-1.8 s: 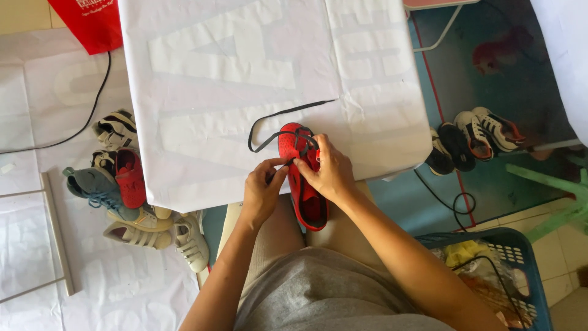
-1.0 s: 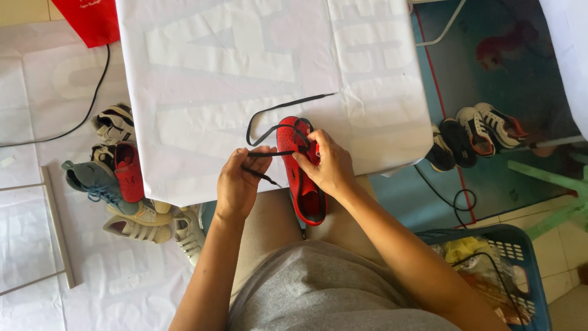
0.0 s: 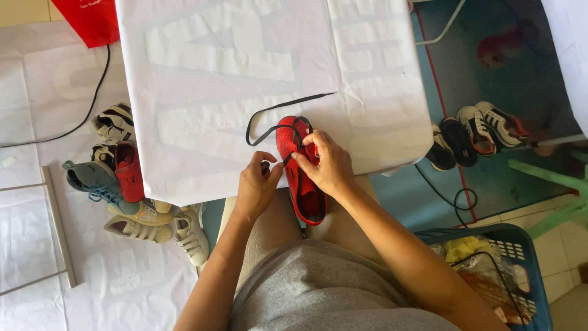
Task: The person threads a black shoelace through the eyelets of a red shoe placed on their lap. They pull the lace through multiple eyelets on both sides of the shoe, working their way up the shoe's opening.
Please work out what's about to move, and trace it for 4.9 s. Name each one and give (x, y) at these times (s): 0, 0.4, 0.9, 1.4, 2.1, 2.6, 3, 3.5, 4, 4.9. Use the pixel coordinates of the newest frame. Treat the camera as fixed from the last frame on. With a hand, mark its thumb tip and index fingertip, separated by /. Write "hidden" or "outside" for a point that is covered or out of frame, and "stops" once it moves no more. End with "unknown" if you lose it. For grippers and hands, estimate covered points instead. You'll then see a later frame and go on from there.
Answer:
left hand: (281, 166)/(275, 165) (277, 168)/(274, 177) (254, 160)/(254, 172) (242, 158)/(241, 169) (249, 149)/(246, 165) (250, 150)/(247, 168) (269, 161)/(259, 168) (281, 167)/(279, 166) (278, 164)/(275, 167) (265, 167)/(263, 171)
right hand: (296, 155)/(307, 146) (296, 156)/(306, 145) (295, 156)/(304, 145) (296, 154)/(305, 141) (295, 155)/(309, 129) (295, 155)/(307, 126) (295, 154)/(306, 128) (295, 154)/(305, 130) stops

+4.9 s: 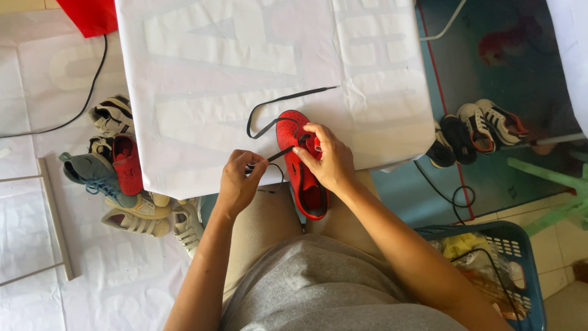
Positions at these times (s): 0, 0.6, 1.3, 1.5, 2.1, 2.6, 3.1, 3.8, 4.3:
black shoelace: (285, 133) (288, 119) (289, 120) (290, 119) (289, 119) (290, 119) (291, 119) (290, 120) (288, 128)
left hand: (265, 162)/(263, 165) (311, 173)/(297, 140) (307, 172)/(298, 139) (305, 173)/(298, 139) stops
right hand: (295, 150)/(306, 129) (299, 148)/(307, 138) (312, 152)/(304, 136) (311, 145)/(310, 141) (307, 148)/(311, 139) (307, 140)/(308, 136) (314, 142)/(312, 125) (307, 144)/(296, 141) (304, 146)/(303, 143)

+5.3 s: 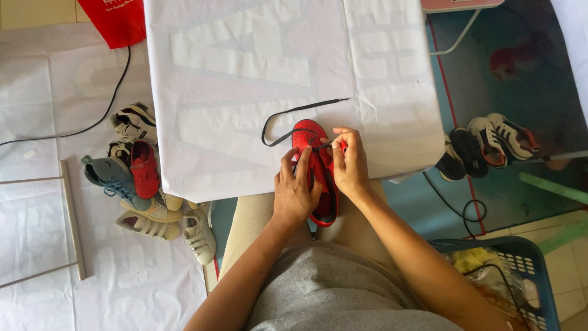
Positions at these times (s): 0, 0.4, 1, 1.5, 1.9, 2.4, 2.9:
right hand: (337, 142)/(337, 143) (334, 146)/(338, 145) (318, 155)/(311, 150) (322, 159)/(321, 153) (320, 157)/(319, 152) (317, 157)/(319, 155) (331, 154)/(331, 153)

